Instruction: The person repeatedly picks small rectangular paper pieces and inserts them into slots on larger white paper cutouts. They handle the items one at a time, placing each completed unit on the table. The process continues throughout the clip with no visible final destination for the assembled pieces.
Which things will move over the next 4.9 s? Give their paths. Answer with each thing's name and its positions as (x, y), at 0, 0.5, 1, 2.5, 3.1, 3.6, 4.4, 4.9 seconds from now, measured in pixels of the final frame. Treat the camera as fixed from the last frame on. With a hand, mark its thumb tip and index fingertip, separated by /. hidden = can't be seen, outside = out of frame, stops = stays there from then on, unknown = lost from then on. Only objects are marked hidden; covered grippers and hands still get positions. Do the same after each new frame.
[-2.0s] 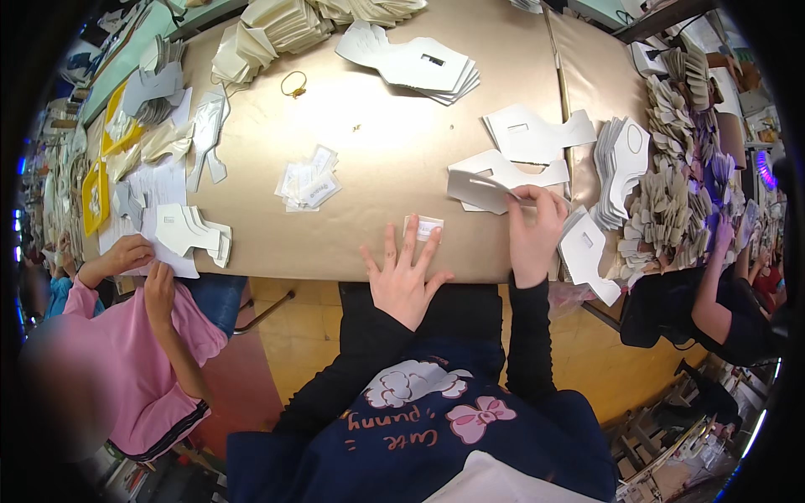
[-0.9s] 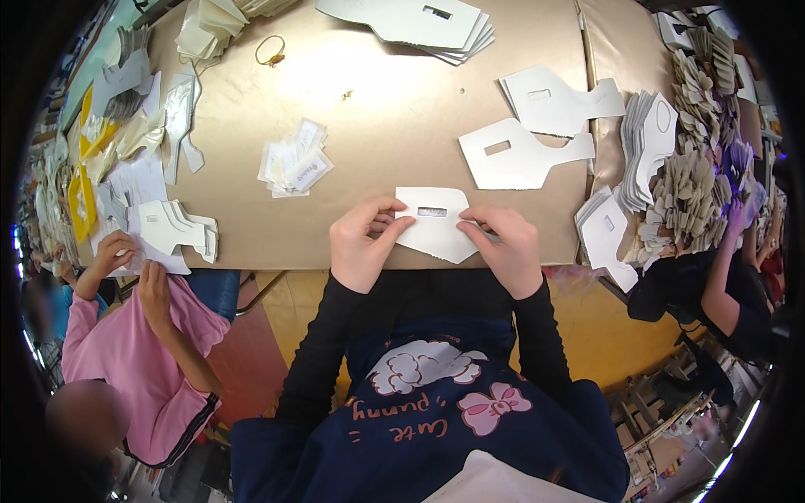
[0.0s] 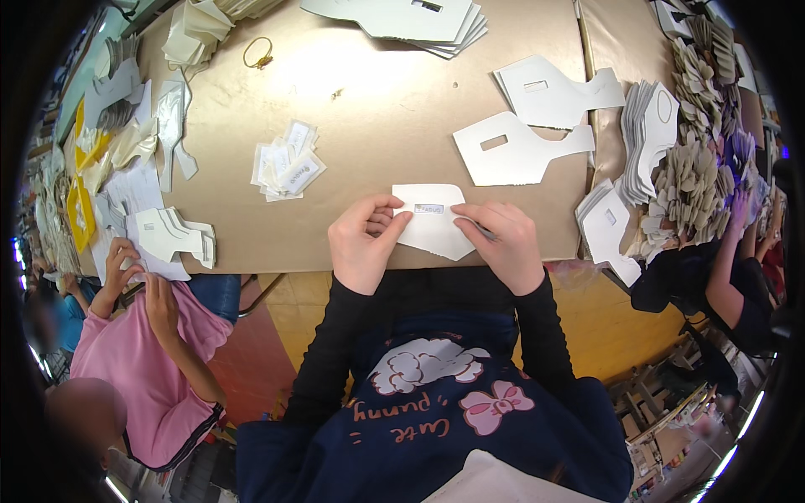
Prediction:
white slotted cutout: (440, 223) (438, 223) (439, 222) (433, 216) (441, 229) (472, 283) (472, 281) (601, 227)
small rectangular label: (429, 207) (429, 207) (429, 207) (432, 213) (439, 233) (485, 301) (478, 283) (607, 215)
left hand: (406, 214)/(396, 203) (405, 212)/(396, 203) (407, 210)/(397, 201) (415, 215)/(397, 187) (411, 229)/(383, 192) (459, 284)/(417, 199) (456, 279)/(425, 213) (344, 210)/(335, 180)
right hand: (461, 222)/(459, 211) (461, 222)/(459, 210) (461, 220)/(457, 211) (437, 219)/(436, 187) (449, 228)/(458, 212) (485, 282)/(475, 263) (484, 281)/(486, 266) (607, 235)/(616, 225)

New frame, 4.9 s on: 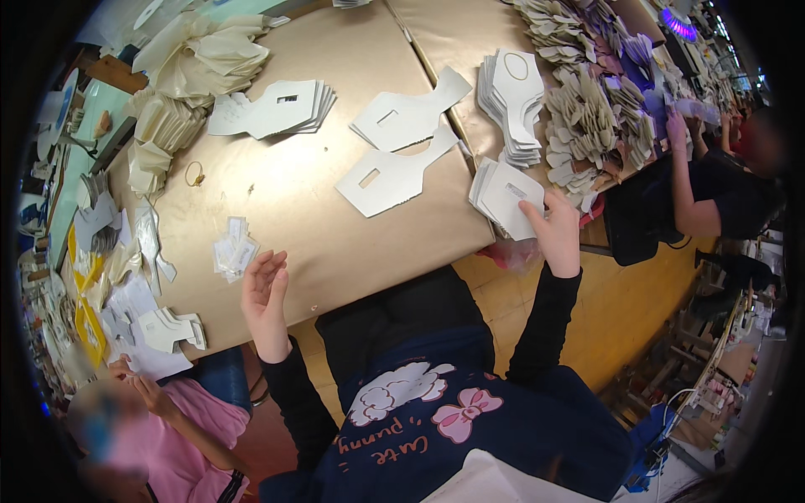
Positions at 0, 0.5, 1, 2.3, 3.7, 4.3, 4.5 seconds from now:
white slotted cutout: (518, 204) (518, 203) (518, 203) (518, 203) (502, 235) (506, 207) (516, 230)
white slotted cutout: (392, 177) (393, 177) (389, 241) (422, 213) stops
small rectangular label: (516, 190) (513, 189) (513, 189) (513, 189) (479, 240) (500, 196) hidden
small rectangular label: hidden hidden hidden (356, 253) (335, 265) (354, 271) (392, 291)
left hand: (282, 272)/(270, 253) (322, 262)/(316, 245) (256, 260)/(241, 250) (351, 267)/(343, 247) (326, 265)/(323, 258) (346, 270)/(341, 262) (388, 293)/(385, 282)
right hand: (528, 207)/(535, 195) (407, 189)/(407, 157) (403, 232)/(406, 221) (443, 221)/(445, 193) (507, 261)/(502, 260) (508, 198)/(515, 193) (508, 229)/(518, 225)

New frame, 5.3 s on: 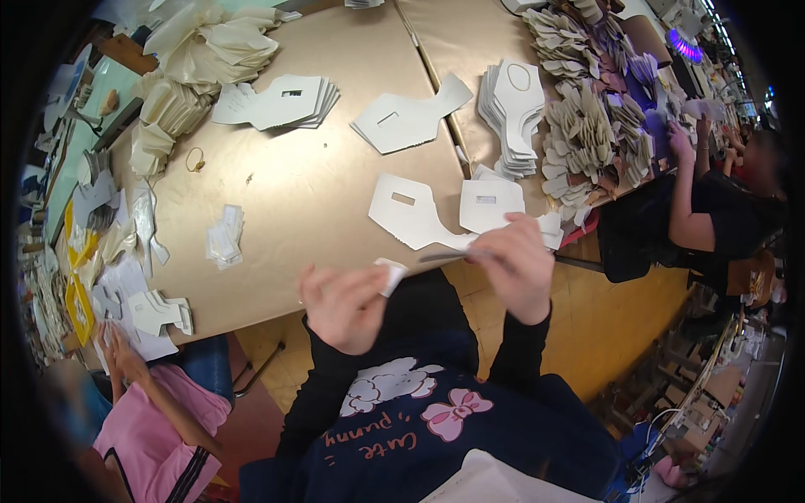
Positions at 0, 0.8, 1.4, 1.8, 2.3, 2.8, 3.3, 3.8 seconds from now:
white slotted cutout: (458, 257) (446, 220) (498, 219) (508, 212) stops
small rectangular label: hidden (436, 214) (477, 202) (505, 194) stops
small rectangular label: (391, 275) (368, 264) (358, 264) (358, 252) (362, 267) (365, 263) (372, 263) (359, 265)
left hand: (381, 277)/(380, 277) (359, 256)/(363, 240) (341, 255)/(354, 242) (351, 261)/(352, 239) (359, 281)/(359, 257) (363, 281)/(365, 257) (366, 284)/(371, 259) (358, 275)/(357, 259)
right hand: (476, 252)/(475, 244) (462, 211)/(464, 197) (479, 255)/(493, 204) (451, 244)/(454, 227) (370, 277)/(365, 272) (370, 278)/(371, 272) (379, 278)/(374, 275) (369, 274)/(373, 270)

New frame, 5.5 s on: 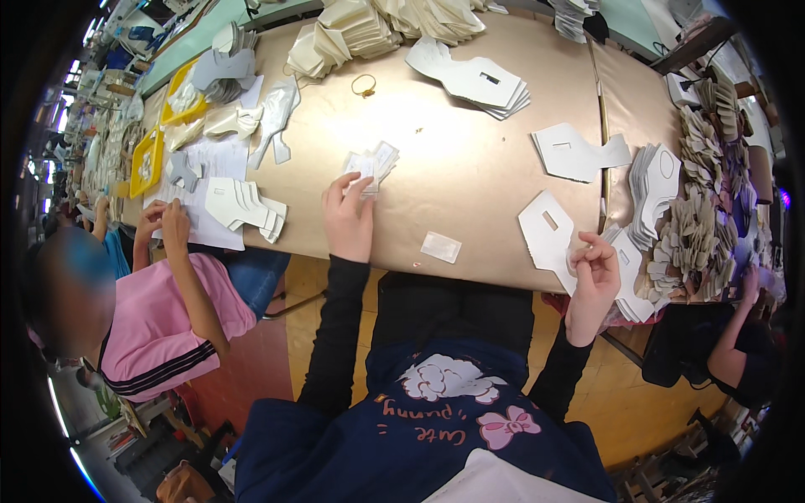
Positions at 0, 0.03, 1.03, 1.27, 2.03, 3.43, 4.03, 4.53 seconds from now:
small rectangular label: hidden hidden hidden hidden (360, 180) (488, 235) (551, 257) (540, 269)
left hand: (373, 196)/(374, 187) (369, 194)/(370, 185) (355, 179)/(354, 173) (358, 179)/(359, 170) (354, 172)/(354, 167) (469, 222)/(468, 205) (502, 239)/(507, 226) (514, 259)/(517, 253)
right hand: (579, 256)/(584, 258) (578, 258)/(582, 260) (522, 266)/(516, 266) (514, 266)/(507, 265) (373, 205)/(378, 170) (495, 228)/(499, 229) (561, 249)/(562, 251) (545, 259)/(548, 260)

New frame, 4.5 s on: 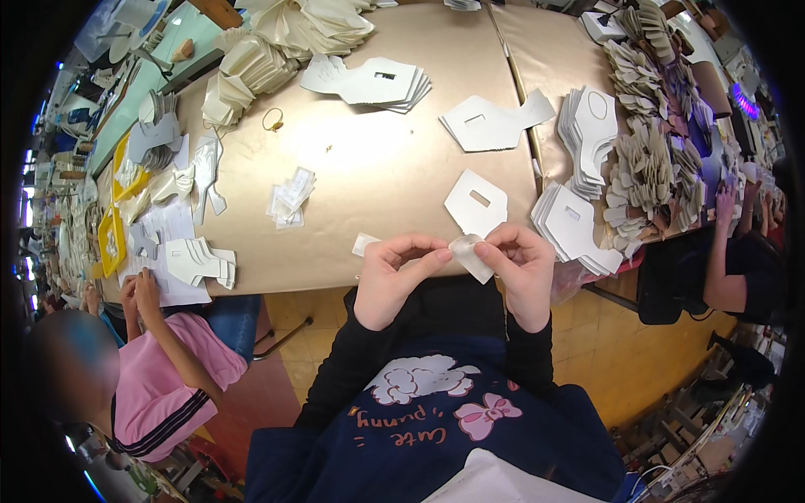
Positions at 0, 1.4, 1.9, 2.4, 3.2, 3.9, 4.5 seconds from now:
small rectangular label: (472, 258) (446, 247) (449, 258) (375, 207) (396, 215) stops
left hand: (442, 255)/(446, 248) (437, 257)/(441, 248) (436, 260)/(446, 254) (373, 223)/(372, 214) (314, 188)/(302, 178) (302, 210)/(281, 190) (309, 210)/(298, 194)
right hand: (475, 246)/(480, 245) (455, 251)/(459, 242) (453, 245)/(461, 242) (634, 233)/(627, 226) (656, 251)/(656, 240) (326, 221)/(323, 209) (314, 193)/(319, 191)

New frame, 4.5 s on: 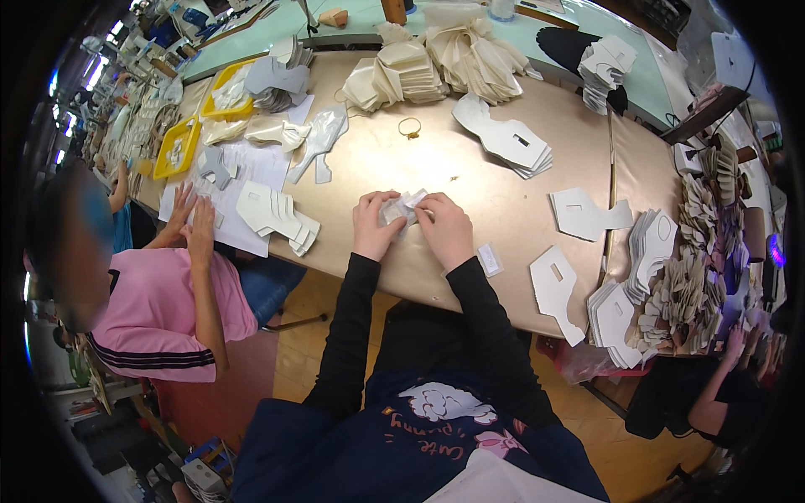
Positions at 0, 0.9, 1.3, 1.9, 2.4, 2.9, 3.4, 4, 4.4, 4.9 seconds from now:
small rectangular label: (416, 200) (486, 216) stops
small rectangular label: hidden hidden hidden (466, 231) (544, 279) (539, 292) (536, 296) (511, 290) (521, 292) (470, 255)
left hand: (402, 221)/(399, 203) (408, 224)/(406, 209) (404, 210)/(400, 205) (437, 229)/(445, 227) (531, 288)/(540, 271) (516, 295)/(532, 285) (521, 303)/(530, 290) (501, 285)/(504, 285) (514, 293)/(515, 292) (454, 248)/(458, 246)
right hand: (419, 209)/(423, 208) (458, 240)/(458, 227) (417, 242)/(417, 217) (477, 259)/(480, 241) (540, 296)/(543, 286) (537, 301)/(535, 297) (534, 303)/(534, 305) (523, 297)/(522, 302) (516, 310)/(519, 313) (625, 350)/(619, 355)

